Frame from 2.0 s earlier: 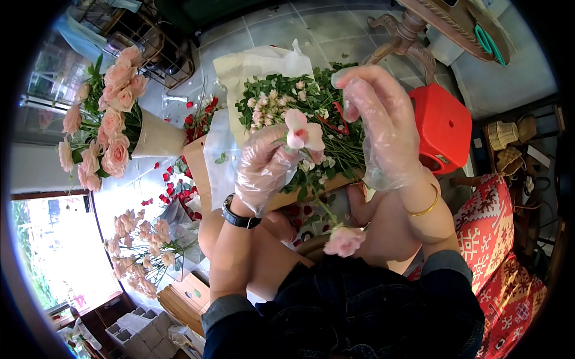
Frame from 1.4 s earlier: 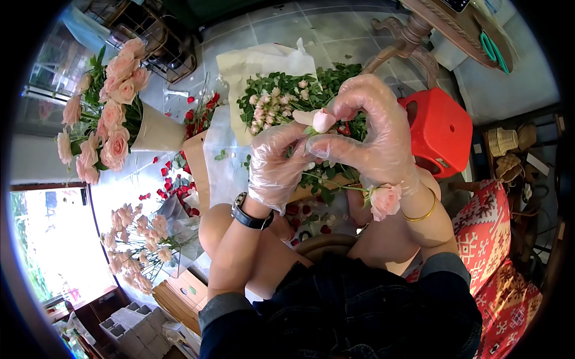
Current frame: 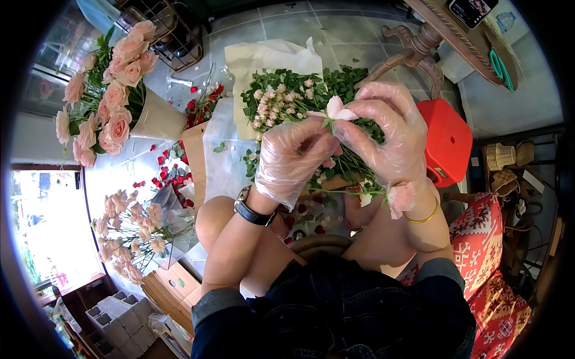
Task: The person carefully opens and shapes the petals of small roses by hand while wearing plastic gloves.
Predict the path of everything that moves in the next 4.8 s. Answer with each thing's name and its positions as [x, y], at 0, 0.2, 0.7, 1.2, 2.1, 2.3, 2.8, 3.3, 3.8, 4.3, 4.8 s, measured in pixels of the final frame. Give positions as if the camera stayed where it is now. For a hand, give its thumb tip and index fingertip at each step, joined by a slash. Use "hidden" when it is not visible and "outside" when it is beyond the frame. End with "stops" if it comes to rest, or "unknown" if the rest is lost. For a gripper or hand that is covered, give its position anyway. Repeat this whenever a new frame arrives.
pink spray rose stem with two blooms: [333, 115] [335, 115] [333, 124] [335, 122] [333, 116] [320, 121] [324, 127] [330, 131] [325, 126] stops
left hand: [333, 136]/[332, 144] [337, 138]/[334, 145] [325, 136]/[324, 134] [332, 140]/[323, 138] [323, 134]/[321, 130] [323, 137]/[324, 127] [323, 135]/[324, 127] [333, 142]/[335, 133] [329, 134]/[333, 132] [331, 139]/[326, 143] [328, 137]/[333, 132]
right hand: [342, 123]/[353, 111] [345, 121]/[355, 111] [360, 117]/[366, 104] [342, 139]/[355, 121] [339, 140]/[347, 132] [374, 131]/[380, 116] [346, 135]/[358, 118] [350, 133]/[357, 119] [350, 127]/[360, 115] [340, 142]/[352, 124] [344, 139]/[351, 126]

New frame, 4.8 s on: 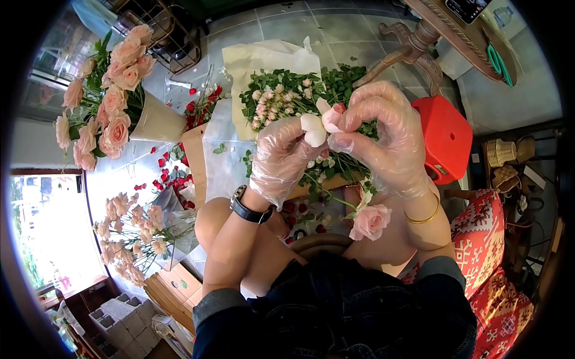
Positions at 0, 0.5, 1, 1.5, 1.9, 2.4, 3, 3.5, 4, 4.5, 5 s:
pink spray rose stem with two blooms: [322, 126] [324, 122] [324, 120] [316, 131] [312, 143] [308, 134] [316, 145] [319, 153] [324, 152] [325, 155] [325, 159]
left hand: [322, 136]/[328, 131] [325, 135]/[331, 132] [325, 135]/[334, 133] [316, 139]/[324, 136] [306, 151]/[314, 121] [308, 139]/[312, 116] [310, 146]/[324, 135] [312, 161]/[325, 145] [317, 159]/[329, 151] [321, 162]/[329, 150] [321, 163]/[330, 150]
right hand: [338, 138]/[344, 125] [336, 134]/[344, 115] [343, 125]/[349, 115] [349, 146]/[356, 114] [366, 121]/[357, 108] [357, 115]/[356, 99] [337, 155]/[339, 131] [342, 149]/[338, 141] [350, 137]/[346, 120] [342, 148]/[344, 132] [341, 154]/[342, 142]

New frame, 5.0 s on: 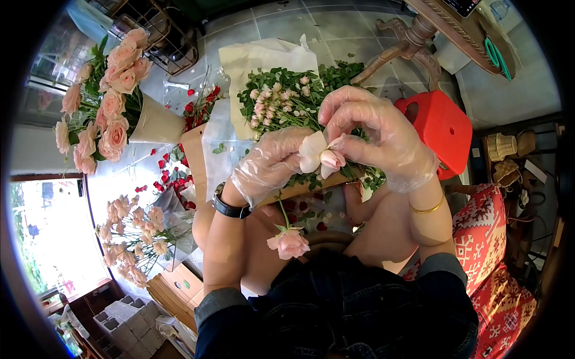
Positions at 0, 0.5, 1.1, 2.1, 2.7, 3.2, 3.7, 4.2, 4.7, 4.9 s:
pink spray rose stem with two blooms: [320, 156] [322, 155] [309, 126] [314, 121] [298, 121] [264, 137] [277, 131] [336, 49] [271, 85] [268, 86]
left hand: [316, 161]/[326, 147] [311, 165]/[326, 146] [311, 138]/[322, 120] [315, 131]/[322, 130] [295, 136]/[301, 115] [262, 95]/[272, 90] [271, 103]/[283, 96] [283, 99]/[280, 93] [272, 99]/[286, 79] [271, 101]/[282, 88]
right hand: [335, 151]/[336, 139] [338, 113]/[323, 128] [333, 134]/[342, 117] [336, 122]/[336, 112] [364, 90]/[366, 71] [295, 187]/[281, 168] [292, 180]/[293, 167] [332, 99]/[331, 109] [301, 138]/[302, 134] [291, 145]/[283, 129]

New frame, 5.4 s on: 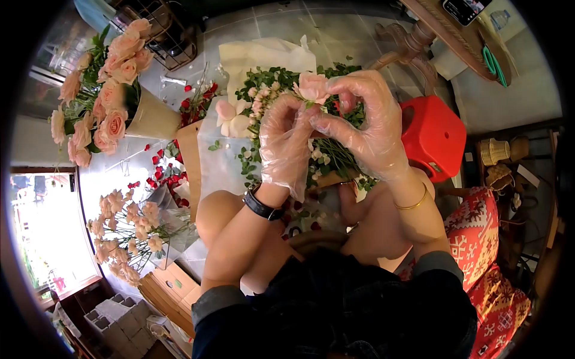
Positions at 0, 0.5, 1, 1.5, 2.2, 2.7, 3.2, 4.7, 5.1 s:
pink spray rose stem with two blooms: [310, 90] [314, 92] [314, 90] [306, 87] [323, 115] [334, 155] [352, 173] [345, 166] [344, 161]
left hand: [311, 105]/[308, 109] [311, 110]/[313, 110] [311, 106]/[313, 110] [301, 100]/[310, 109] [313, 131]/[321, 115] [319, 155]/[332, 142] [342, 162]/[340, 160] [333, 160]/[317, 160] [330, 154]/[323, 155]
right hand: [321, 117]/[333, 94] [332, 112]/[341, 100] [330, 116]/[339, 93] [346, 111]/[354, 101] [341, 131]/[349, 117] [364, 127]/[361, 118] [348, 156]/[345, 142] [347, 151]/[350, 142] [353, 146]/[353, 139]

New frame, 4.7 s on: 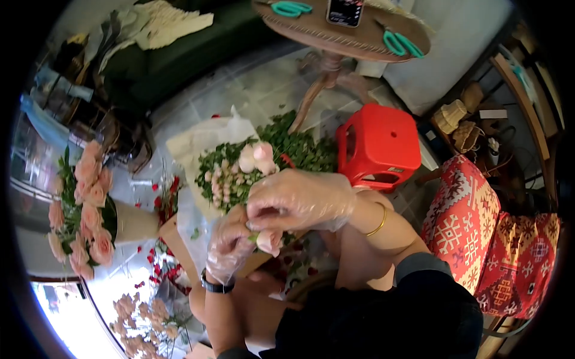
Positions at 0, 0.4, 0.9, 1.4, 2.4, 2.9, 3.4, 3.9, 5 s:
pink spray rose stem with two blooms: [268, 238] [264, 235] [228, 214] [213, 201] [237, 210] [256, 221] [241, 193] [229, 192] [224, 191]
left hand: [257, 237]/[250, 239] [255, 232]/[252, 233] [229, 221]/[222, 206] [215, 208]/[225, 201] [234, 219]/[236, 200] [248, 222]/[254, 216] [235, 205]/[240, 207] [226, 202]/[235, 201] [224, 204]/[229, 198]
right hand: [259, 229]/[261, 219] [259, 226]/[261, 218] [259, 186]/[265, 180] [252, 185]/[250, 184] [245, 201]/[234, 192] [251, 205]/[246, 197] [258, 181]/[256, 175] [248, 197]/[241, 179] [244, 202]/[247, 178]

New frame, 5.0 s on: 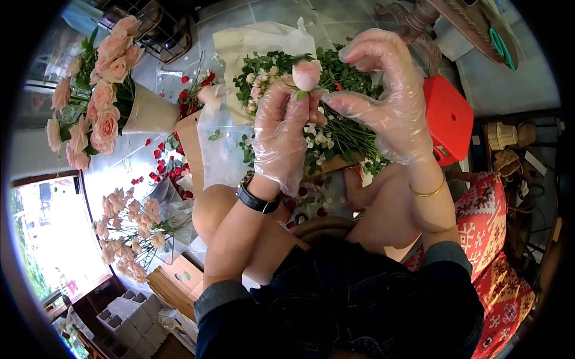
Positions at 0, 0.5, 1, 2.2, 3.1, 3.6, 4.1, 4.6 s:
pink spray rose stem with two blooms: [305, 78] [317, 83] [318, 92] [325, 108] [334, 121] [337, 133] [313, 102] [319, 109]
left hand: [300, 93]/[307, 89] [309, 100]/[310, 98] [310, 103]/[314, 91] [316, 113]/[318, 101] [317, 114]/[320, 106] [324, 123]/[324, 117] [304, 103]/[301, 96] [310, 108]/[303, 101]
right hand: [335, 98]/[352, 70] [324, 112]/[337, 88] [334, 109]/[345, 95] [358, 111]/[339, 72] [346, 106]/[345, 94] [341, 112]/[332, 113] [348, 102]/[337, 73] [330, 109]/[325, 90]

